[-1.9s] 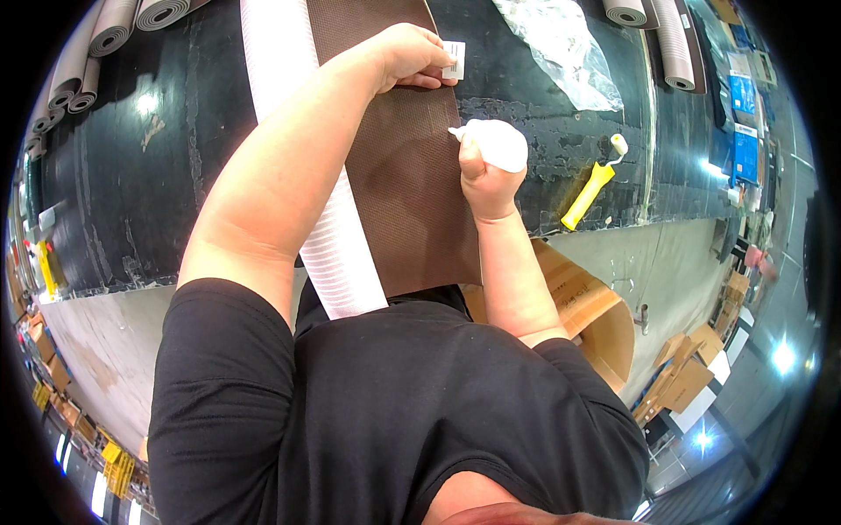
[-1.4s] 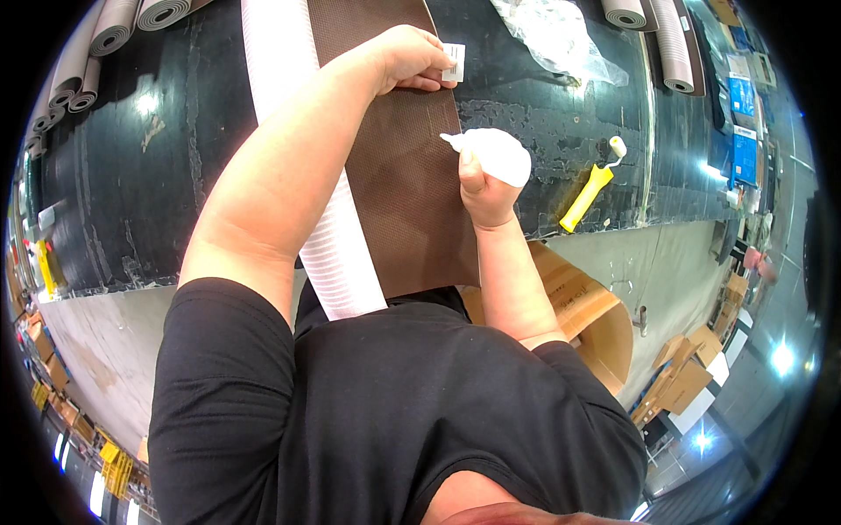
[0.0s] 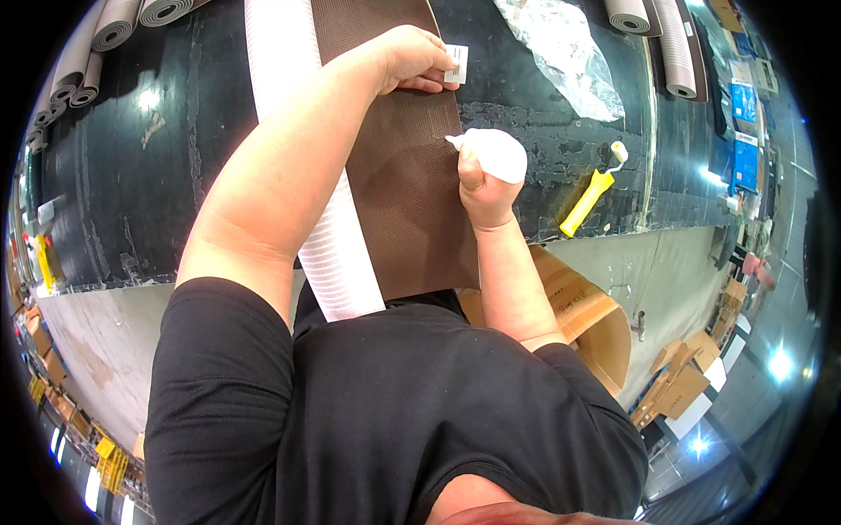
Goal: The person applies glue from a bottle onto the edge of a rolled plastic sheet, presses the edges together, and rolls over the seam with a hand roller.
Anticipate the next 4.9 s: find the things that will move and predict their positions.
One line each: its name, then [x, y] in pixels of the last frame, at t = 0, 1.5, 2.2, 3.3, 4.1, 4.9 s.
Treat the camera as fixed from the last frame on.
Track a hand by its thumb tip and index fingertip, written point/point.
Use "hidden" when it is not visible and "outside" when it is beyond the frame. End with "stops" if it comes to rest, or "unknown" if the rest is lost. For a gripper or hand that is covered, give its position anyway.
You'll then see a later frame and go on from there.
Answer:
rolled pink and brown mat: [363, 168] [363, 170] [362, 168] [375, 145] [377, 144] [333, 143]
white glue bottle: [494, 154] [482, 128] [497, 129] [572, 89] [568, 110] [556, 121]
small white label: [455, 64] [456, 64] [455, 65] [457, 65] [456, 65] [439, 149]
left hand: [456, 63]/[456, 65] [458, 63]/[458, 66] [457, 63]/[457, 65] [461, 64]/[461, 65] [455, 62]/[458, 65] [434, 151]/[435, 155]
right hand: [463, 147]/[464, 143] [448, 125]/[456, 116] [472, 121]/[471, 115] [552, 126]/[553, 122] [515, 141]/[514, 134] [450, 163]/[449, 157]

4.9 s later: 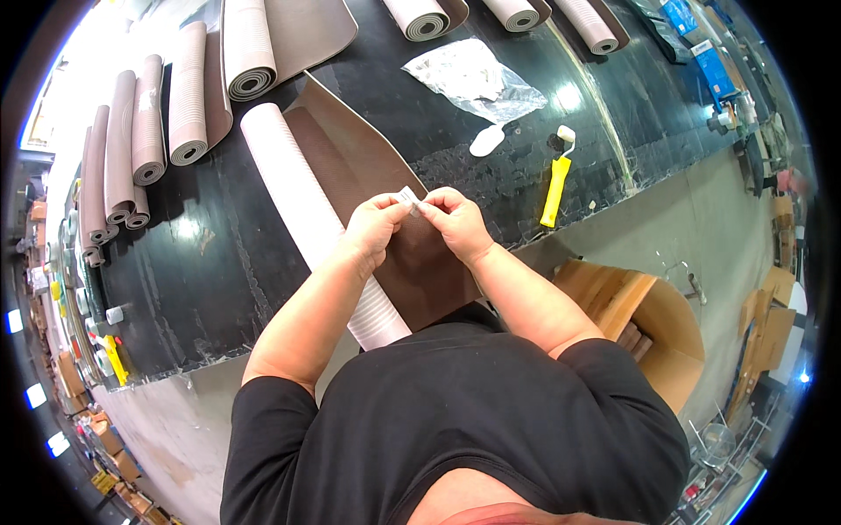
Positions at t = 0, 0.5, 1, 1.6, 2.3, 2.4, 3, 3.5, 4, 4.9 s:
rolled pink and brown mat: [335, 220] [340, 231] [349, 226] [353, 227] [356, 230] [355, 229] [359, 215] [374, 218] [380, 214] [382, 215]
small white label: [410, 201] [397, 194] [405, 183] stops
yellow-handled hand roller: [557, 181] [557, 181] [557, 181] [557, 181] [557, 181] [557, 181] [564, 177] [451, 225] [436, 211] [431, 201]
left hand: [408, 203]/[409, 206] [391, 191]/[388, 190] [396, 180]/[391, 179] [397, 177]/[390, 173] [397, 174]/[384, 165] [393, 166]/[383, 159] [381, 149]/[395, 138] [392, 141]/[402, 134] [396, 141]/[405, 133] [388, 143]/[401, 132]

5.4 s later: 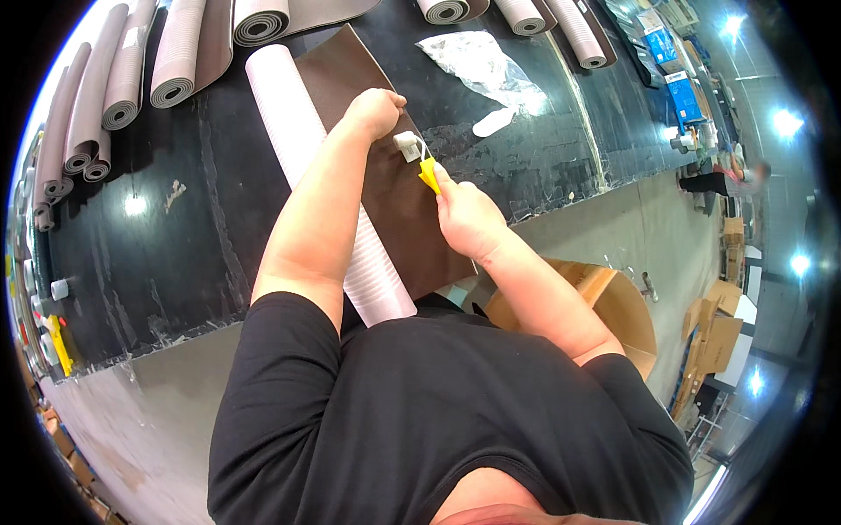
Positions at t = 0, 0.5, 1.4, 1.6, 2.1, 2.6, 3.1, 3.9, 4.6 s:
rolled pink and brown mat: [371, 184] [367, 188] [365, 184] [365, 182] [366, 188] [368, 185] [363, 186] [347, 186] [340, 190]
yellow-handled hand roller: [431, 175] [438, 194] [426, 162] [442, 200] [440, 193] [434, 174] [428, 161] [584, 163] [581, 158]
left hand: [392, 108]/[402, 105] [390, 109]/[401, 105] [391, 111]/[402, 105] [388, 112]/[401, 106] [392, 113]/[402, 106] [387, 114]/[402, 107] [387, 114]/[401, 107] [374, 98]/[376, 82] [281, 213]/[309, 177]
right hand: [439, 199]/[437, 170] [451, 219]/[446, 193] [438, 189]/[435, 163] [451, 223]/[449, 195] [450, 214]/[447, 187] [447, 201]/[443, 176] [439, 186]/[437, 166] [567, 171]/[591, 161] [463, 143]/[503, 108]

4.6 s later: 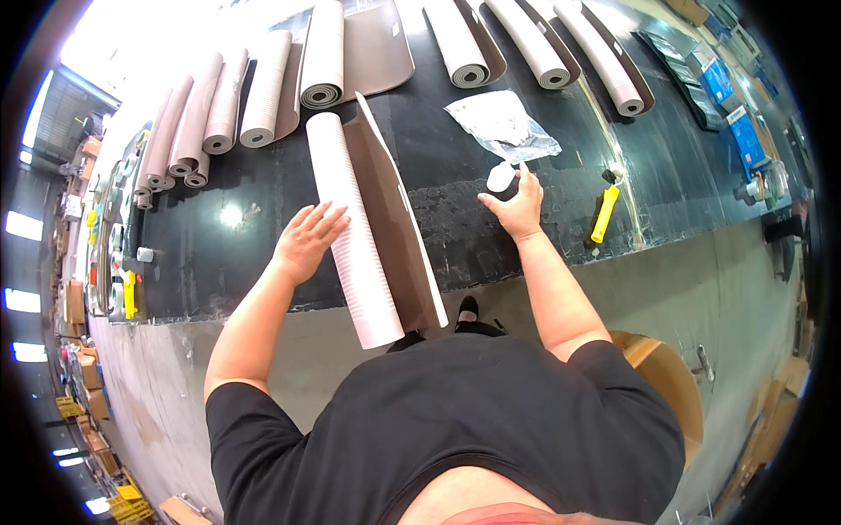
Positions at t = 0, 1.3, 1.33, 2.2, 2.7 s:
rolled pink and brown mat: [368, 230] [347, 239] [348, 239] [340, 223] [331, 220]
white glue bottle: [501, 176] [560, 177] [561, 176] [545, 184] [545, 184]
left hand: [320, 240]/[343, 216] [335, 268]/[334, 218] [335, 267]/[332, 217] [329, 256]/[333, 212] [294, 246]/[301, 213]
right hand: [484, 198]/[522, 164] [540, 184]/[561, 175] [541, 184]/[562, 174] [405, 250]/[385, 204] [410, 249]/[389, 199]

